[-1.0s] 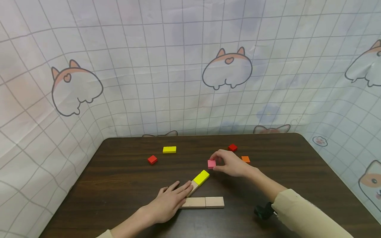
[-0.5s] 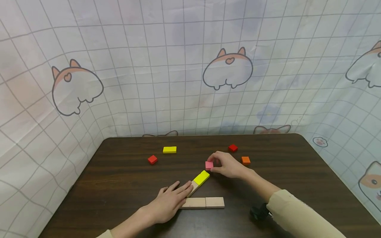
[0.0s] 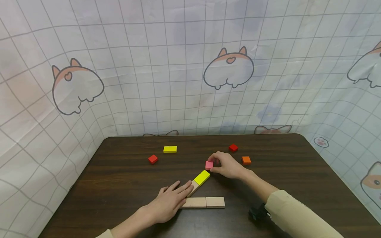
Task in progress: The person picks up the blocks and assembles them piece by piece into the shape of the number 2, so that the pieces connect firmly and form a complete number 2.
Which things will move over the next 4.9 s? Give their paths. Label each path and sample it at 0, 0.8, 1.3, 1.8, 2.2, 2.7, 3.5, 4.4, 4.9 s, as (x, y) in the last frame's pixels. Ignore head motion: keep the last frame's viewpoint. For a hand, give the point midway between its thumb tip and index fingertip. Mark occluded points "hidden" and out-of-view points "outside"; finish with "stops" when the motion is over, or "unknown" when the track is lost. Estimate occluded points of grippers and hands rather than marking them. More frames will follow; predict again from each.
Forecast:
right hand: (208, 164) (208, 165) (208, 166) (209, 167) (209, 167) (215, 167) (232, 160) (242, 157) (243, 157)

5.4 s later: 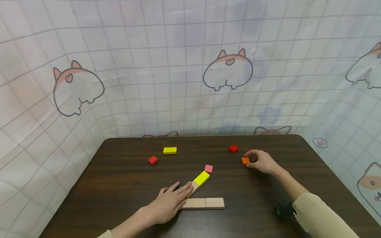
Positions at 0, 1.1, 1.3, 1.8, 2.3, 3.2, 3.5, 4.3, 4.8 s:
small orange block: (245, 161) (245, 160) (244, 160) (242, 159) (238, 158) (233, 157) (231, 156) (224, 157) (219, 158)
right hand: (242, 159) (242, 158) (241, 158) (239, 158) (236, 157) (231, 156) (230, 155) (223, 156) (218, 157)

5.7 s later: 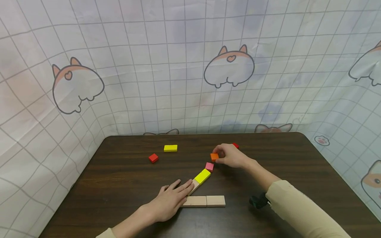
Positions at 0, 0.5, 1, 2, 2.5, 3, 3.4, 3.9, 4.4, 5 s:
right hand: (213, 156) (210, 156) (209, 156) (208, 157) (208, 157) (215, 153) (223, 149) (228, 147) (232, 145) (233, 145)

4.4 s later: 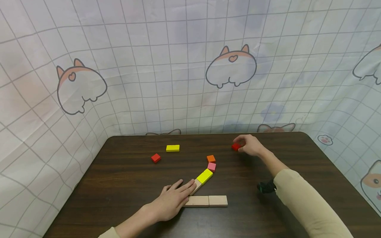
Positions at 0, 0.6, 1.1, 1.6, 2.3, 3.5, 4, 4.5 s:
small red block: (236, 146) (236, 146) (236, 146) (236, 146) (236, 147) (234, 146) (230, 144) (225, 144)
right hand: (234, 145) (235, 145) (235, 145) (234, 146) (233, 147) (231, 146) (228, 144) (223, 144)

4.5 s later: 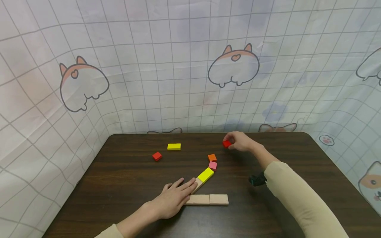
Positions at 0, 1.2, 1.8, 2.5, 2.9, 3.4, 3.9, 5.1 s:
small red block: (227, 143) (213, 146) (210, 146) (207, 148) (207, 149) (207, 152) stops
right hand: (225, 143) (211, 146) (208, 146) stops

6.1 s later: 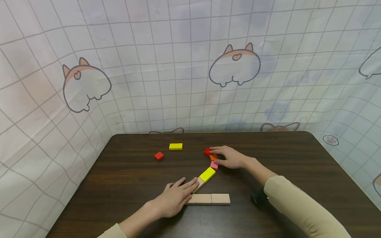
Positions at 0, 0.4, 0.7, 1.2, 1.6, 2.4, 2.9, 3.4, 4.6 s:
left hand: (196, 187) (196, 187) (196, 187) (196, 185) (192, 172) (178, 148) (176, 145) stops

